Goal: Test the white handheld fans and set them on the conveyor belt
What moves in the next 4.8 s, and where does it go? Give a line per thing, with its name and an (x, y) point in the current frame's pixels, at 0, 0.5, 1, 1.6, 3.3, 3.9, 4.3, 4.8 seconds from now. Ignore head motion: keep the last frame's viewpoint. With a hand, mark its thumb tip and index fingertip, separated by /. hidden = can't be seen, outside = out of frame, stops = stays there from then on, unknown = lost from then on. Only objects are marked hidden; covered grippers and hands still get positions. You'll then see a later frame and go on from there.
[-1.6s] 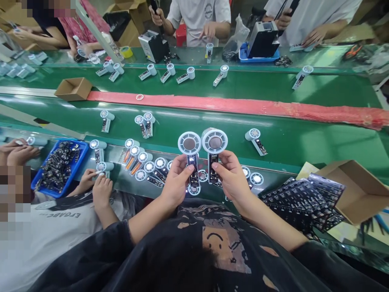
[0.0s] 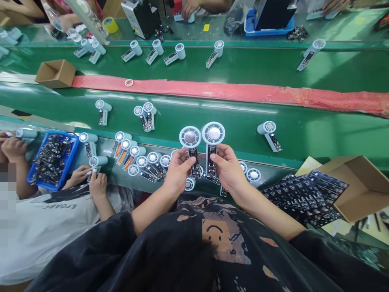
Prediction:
white handheld fan: (191, 148) (193, 146) (192, 144) (193, 145) (225, 94) stops
white handheld fan: (212, 145) (215, 141) (215, 138) (216, 141) (240, 88) stops
white handheld fan: (149, 114) (149, 114) (149, 114) (149, 114) (170, 115) (185, 112) (190, 118) (188, 126)
white handheld fan: (270, 134) (270, 134) (270, 134) (270, 134) (294, 137) (212, 114) (210, 114) (211, 119)
left hand: (197, 157)/(187, 151) (200, 152)/(190, 148) (198, 151)/(189, 145) (199, 154)/(190, 148) (173, 130)/(169, 127) (191, 131)/(188, 130) (197, 137)/(193, 134) (195, 146)/(190, 136)
right hand: (210, 155)/(215, 147) (211, 151)/(217, 145) (212, 149)/(216, 142) (212, 153)/(217, 145) (282, 140)/(294, 142) (207, 131)/(209, 122) (207, 134)/(213, 121) (208, 139)/(213, 124)

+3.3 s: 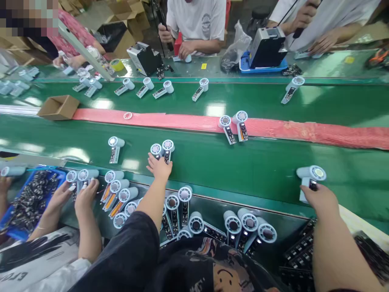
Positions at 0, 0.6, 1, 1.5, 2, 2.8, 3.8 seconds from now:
white handheld fan: (241, 124) (241, 124) (241, 124) (241, 124) (241, 124) (241, 124) (205, 122)
white handheld fan: (168, 151) (180, 179) (186, 191) (182, 210) (179, 245) (124, 256) (143, 225)
white handheld fan: (312, 180) (215, 173) (212, 176) (214, 190) (217, 214) (151, 247) (160, 210)
left hand: (172, 164)/(167, 160) (190, 187)/(187, 177) (197, 196)/(192, 183) (194, 211)/(189, 188) (196, 230)/(188, 202) (176, 250)/(168, 209) (174, 229)/(158, 209)
right hand: (296, 181)/(312, 186) (209, 184)/(211, 167) (209, 188)/(215, 169) (210, 201)/(216, 177) (209, 214)/(217, 187) (211, 172)/(217, 167) (203, 129)/(206, 131)

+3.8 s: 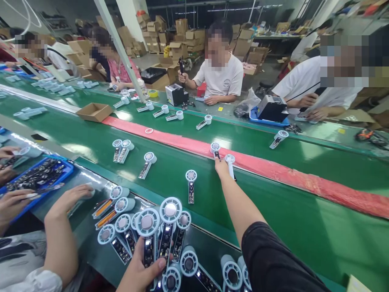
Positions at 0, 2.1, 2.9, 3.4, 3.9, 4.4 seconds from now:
white handheld fan: (216, 151) (217, 154) (224, 151) (204, 114) hidden hidden
white handheld fan: (148, 234) (154, 221) (152, 227) (169, 211) (149, 218) (142, 234)
white handheld fan: (168, 222) (172, 216) (172, 220) (195, 204) (168, 248) (165, 263)
left hand: (171, 254)/(153, 229) (171, 239)/(154, 221) (168, 246)/(154, 225) (168, 237)/(168, 213) (138, 246)/(158, 220) (120, 277)/(150, 233)

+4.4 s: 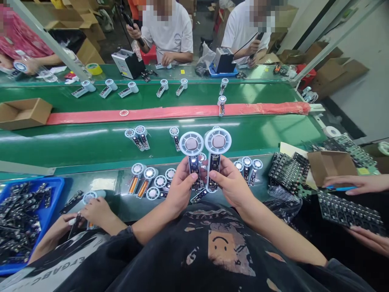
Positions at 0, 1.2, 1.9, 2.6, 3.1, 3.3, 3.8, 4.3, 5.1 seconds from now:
white handheld fan: (193, 156) hidden (196, 153) (197, 163) (197, 165) (196, 165) (197, 168) (205, 167) (215, 164)
white handheld fan: (216, 153) (226, 156) (220, 157) (222, 165) (222, 166) (222, 166) (222, 168) (230, 168) (242, 162)
right hand: (206, 173)/(207, 159) (220, 178)/(214, 162) (214, 178)/(211, 162) (213, 183)/(211, 170) (215, 186)/(212, 171) (214, 186)/(212, 172) (214, 189)/(213, 173) (225, 188)/(220, 172) (241, 176)/(235, 169)

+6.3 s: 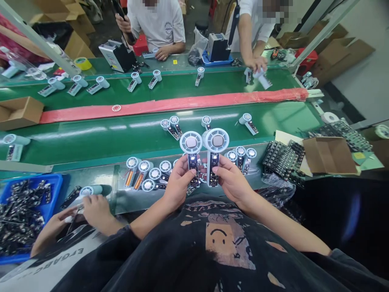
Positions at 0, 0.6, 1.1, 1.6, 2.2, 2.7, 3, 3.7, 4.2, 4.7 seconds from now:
white handheld fan: (192, 153) (193, 153) (195, 155) (199, 155) (199, 157) (199, 159) (196, 158) stops
white handheld fan: (216, 152) (215, 151) (219, 153) (223, 155) (223, 157) (223, 158) (219, 158) (216, 157) (217, 159) (218, 159)
left hand: (197, 168)/(193, 157) (198, 168)/(196, 157) (199, 170)/(196, 158) (203, 172)/(200, 158) (203, 173)/(199, 160) (202, 175)/(197, 161) (201, 175)/(197, 161) stops
right hand: (209, 168)/(207, 160) (206, 167)/(206, 156) (212, 164)/(210, 159) (216, 166)/(215, 164) (216, 168)/(215, 165) (216, 169)/(214, 167) (212, 174)/(210, 165) (210, 175)/(207, 164) (208, 176)/(207, 162) (212, 175)/(208, 166)

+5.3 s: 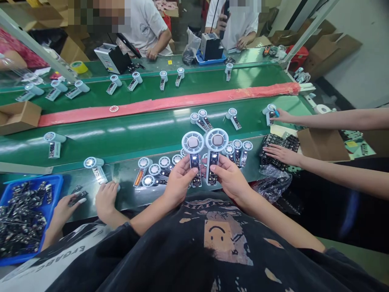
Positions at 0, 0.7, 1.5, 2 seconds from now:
white handheld fan: (194, 153) (211, 154) (221, 155) (213, 161)
white handheld fan: (215, 152) (233, 149) (240, 149) (237, 156)
left hand: (200, 167)/(197, 156) (221, 168)/(212, 156) (236, 170)/(222, 158) (223, 175)/(213, 164)
right hand: (208, 166)/(206, 155) (231, 165)/(222, 157) (242, 165)/(229, 158) (233, 171)/(226, 165)

